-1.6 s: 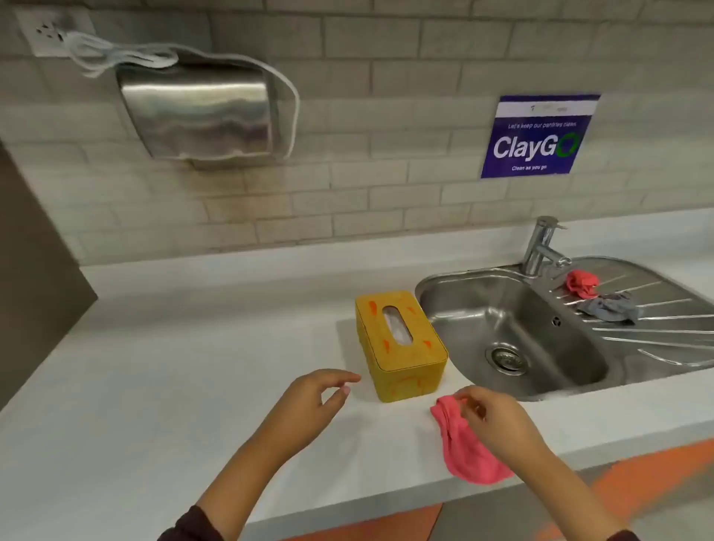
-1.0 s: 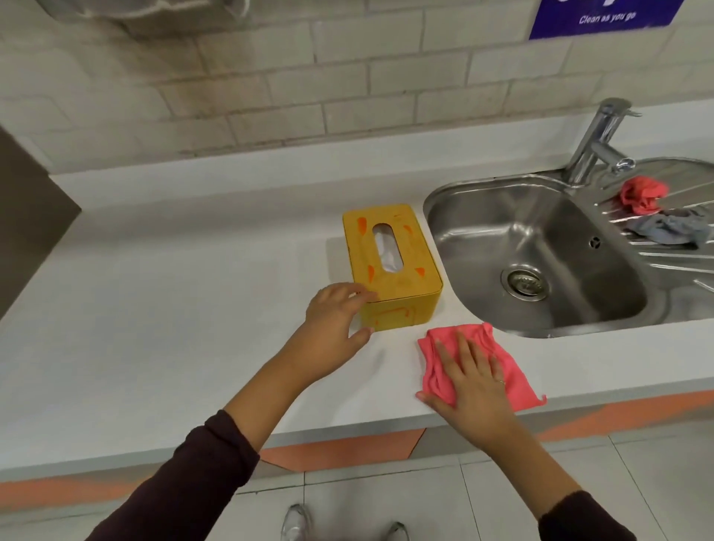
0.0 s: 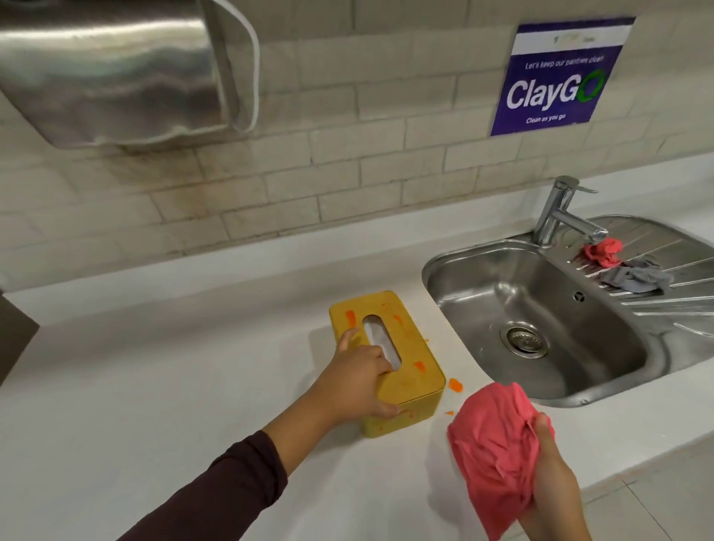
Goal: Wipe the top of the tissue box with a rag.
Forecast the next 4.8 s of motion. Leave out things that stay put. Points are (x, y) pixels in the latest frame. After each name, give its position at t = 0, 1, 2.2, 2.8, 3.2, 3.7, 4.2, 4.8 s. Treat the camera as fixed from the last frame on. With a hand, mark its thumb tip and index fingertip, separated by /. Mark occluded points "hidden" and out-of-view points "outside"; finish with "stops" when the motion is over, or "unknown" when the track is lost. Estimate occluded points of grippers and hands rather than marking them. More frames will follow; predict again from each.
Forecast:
yellow tissue box with wooden lid: (387, 359) (233, 418) (229, 419) stops
pink rag: (495, 452) (272, 413) (286, 424) (234, 385) (239, 383) (239, 391) (259, 352) (222, 354)
left hand: (404, 407)/(395, 371) (233, 491)/(242, 431) (230, 496)/(241, 426) (177, 412)/(212, 408) (181, 421)/(211, 408) (177, 427)/(210, 404) (203, 504)/(199, 416) (205, 502)/(198, 415)
right hand: (534, 414)/(492, 415) (266, 426)/(263, 396) (287, 411)/(267, 416) (241, 399)/(221, 381) (242, 401)/(228, 370) (243, 405)/(222, 384) (263, 333)/(252, 329) (224, 354)/(225, 351)

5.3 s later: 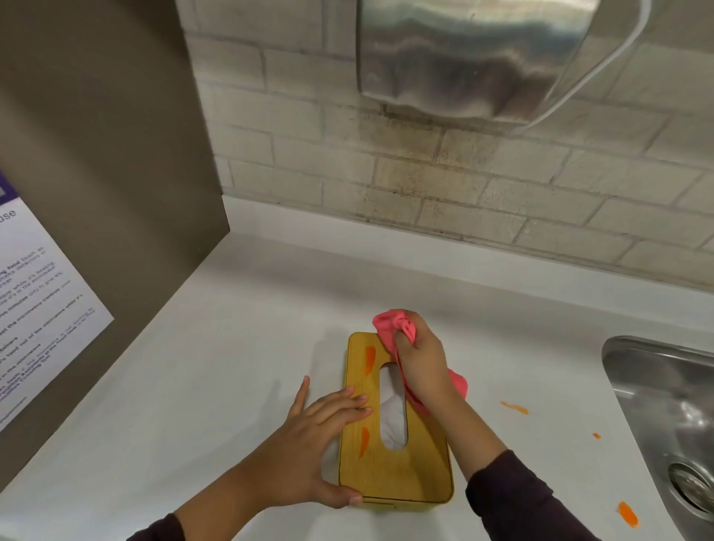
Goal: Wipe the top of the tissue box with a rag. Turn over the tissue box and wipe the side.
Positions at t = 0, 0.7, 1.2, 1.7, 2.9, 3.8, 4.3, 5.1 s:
yellow tissue box with wooden lid: (395, 419) (394, 423) (396, 419) (395, 419) (394, 408) (391, 414) (396, 419) (411, 440)
pink rag: (406, 346) (406, 360) (407, 368) (418, 394) (395, 449) (429, 485) outside (541, 505)
left hand: (367, 499)/(377, 406) (367, 498)/(375, 405) (369, 492)/(376, 400) (370, 490)/(362, 385) (313, 427)/(363, 375) (294, 404)/(356, 369) (352, 407)/(375, 375) (425, 396)/(409, 382)
right hand: (397, 329)/(383, 319) (366, 377)/(346, 349) (389, 376)/(356, 358) (417, 350)/(402, 344) (373, 472)/(346, 430) (420, 510)/(395, 474) (508, 520)/(483, 489) (527, 480)/(560, 445)

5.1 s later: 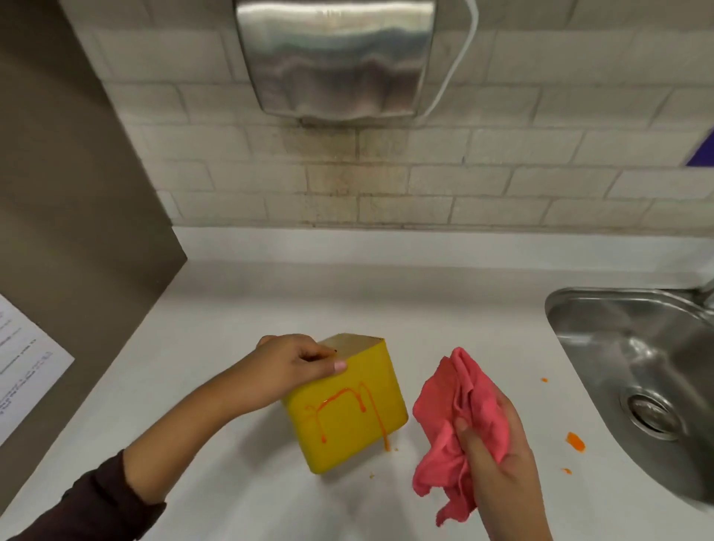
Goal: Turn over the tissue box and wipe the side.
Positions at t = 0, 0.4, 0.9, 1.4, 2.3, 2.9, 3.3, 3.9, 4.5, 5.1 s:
yellow tissue box with wooden lid: (347, 403) (320, 386) (310, 371) (309, 366) (302, 361) (302, 353) (273, 384) (234, 403) (243, 431) (231, 437)
pink rag: (457, 431) (356, 375) (344, 368) (339, 373) (319, 373) (310, 385) (405, 397) (386, 413) (322, 382) (296, 387)
left hand: (348, 360)/(346, 355) (326, 331)/(318, 358) (317, 319)/(299, 351) (319, 317)/(291, 340) (314, 313)/(276, 340) (293, 313)/(260, 346) (266, 396)/(271, 358) (296, 433)/(247, 377) (196, 441)/(215, 405) (199, 436)/(214, 403)
right hand: (451, 416)/(461, 375) (344, 385)/(336, 348) (308, 374)/(321, 358) (307, 371)/(314, 369) (288, 366)/(275, 366) (276, 394)/(263, 399) (416, 364)/(406, 332) (391, 389)/(380, 358) (320, 361)/(310, 333) (292, 376)/(271, 347)

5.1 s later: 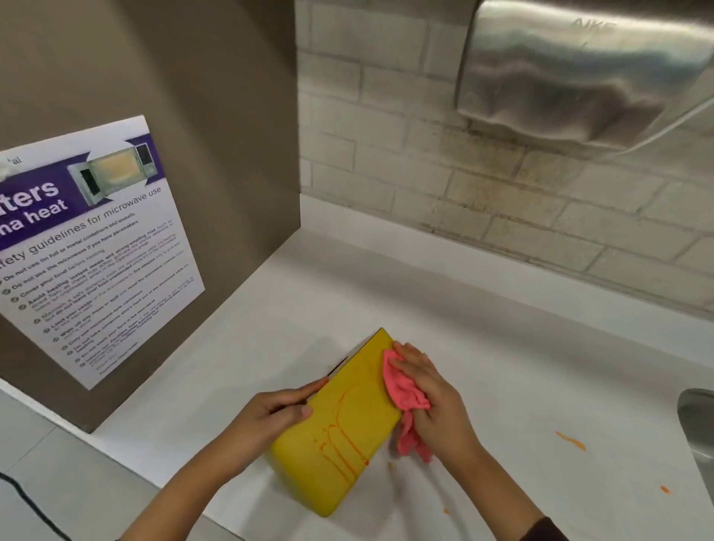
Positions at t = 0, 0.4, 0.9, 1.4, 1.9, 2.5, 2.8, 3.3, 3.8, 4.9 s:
yellow tissue box with wooden lid: (337, 422) (344, 428) (344, 427) (345, 428) (346, 424) (346, 417) (345, 417) (347, 418) (348, 414) (300, 385)
pink rag: (405, 397) (403, 397) (408, 397) (399, 379) (390, 383) (369, 425) (391, 412) (380, 427) (372, 431) (448, 480)
left hand: (307, 408)/(330, 383) (316, 410)/(339, 386) (318, 410)/(339, 385) (320, 409)/(341, 383) (319, 409)/(341, 386) (314, 398)/(337, 378) (312, 396)/(335, 378) (315, 396)/(336, 378) (318, 390)/(336, 376) (305, 433)/(309, 360)
right hand: (402, 383)/(391, 348) (390, 388)/(377, 360) (404, 382)/(391, 356) (396, 376)/(383, 339) (376, 394)/(361, 350) (351, 431)/(332, 394) (376, 404)/(364, 368) (365, 415)/(352, 383) (355, 428)/(341, 398) (458, 435)/(448, 421)

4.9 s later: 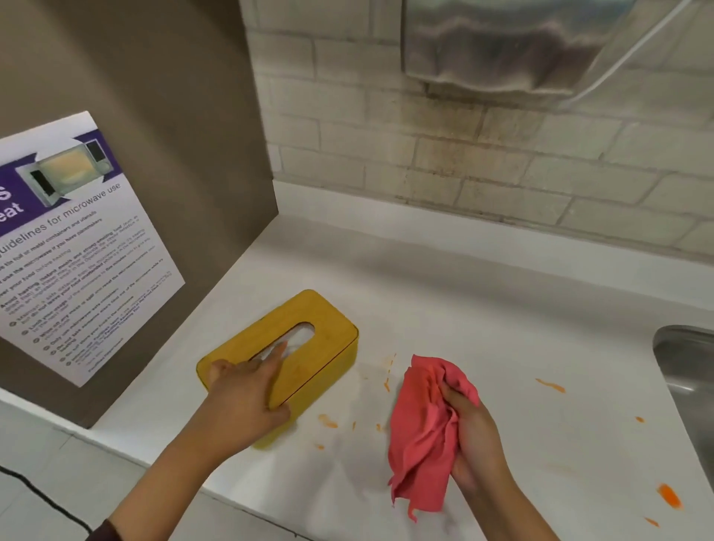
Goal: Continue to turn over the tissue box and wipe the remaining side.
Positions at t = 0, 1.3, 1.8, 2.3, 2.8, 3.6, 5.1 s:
pink rag: (427, 429) (352, 342) (318, 345) (321, 361) (309, 360) (316, 332) (414, 393)
left hand: (289, 402)/(289, 335) (239, 333)/(253, 302) (252, 331)/(272, 319) (257, 332)/(278, 317) (247, 329)/(269, 315) (247, 327)/(265, 319) (276, 307)/(264, 283)
right hand: (435, 388)/(423, 377) (347, 327)/(332, 287) (306, 349)/(274, 314) (308, 371)/(273, 334) (296, 366)/(260, 337) (303, 322)/(278, 301) (419, 342)/(394, 336)

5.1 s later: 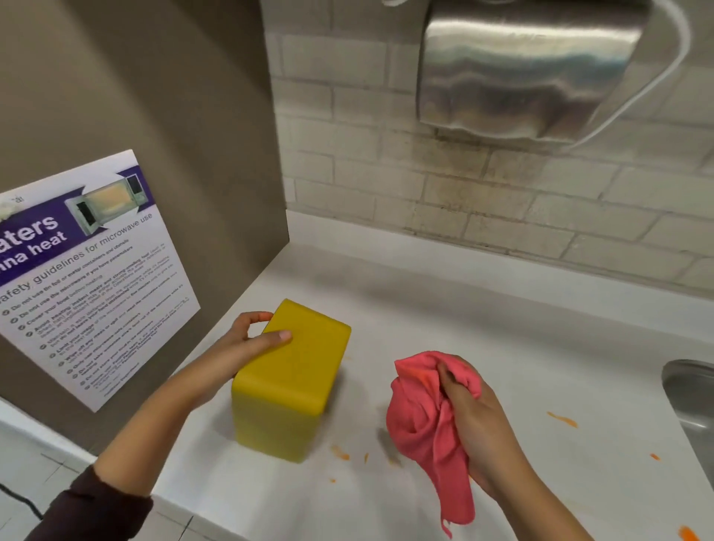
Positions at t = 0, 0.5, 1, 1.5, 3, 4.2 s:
yellow tissue box with wooden lid: (290, 377) (273, 414) (229, 440) (264, 420) (294, 392) (294, 393)
pink rag: (433, 424) (451, 410) (346, 368) (327, 375) (322, 348) (333, 369)
left hand: (298, 335)/(284, 311) (258, 408)/(269, 330) (196, 439)/(216, 394) (221, 402)/(242, 391) (247, 394)/(270, 374) (257, 393)/(272, 372)
right hand: (436, 372)/(413, 365) (473, 337)/(443, 348) (375, 316)/(341, 325) (325, 371)/(326, 330) (328, 342)/(313, 330) (332, 368)/(309, 352)

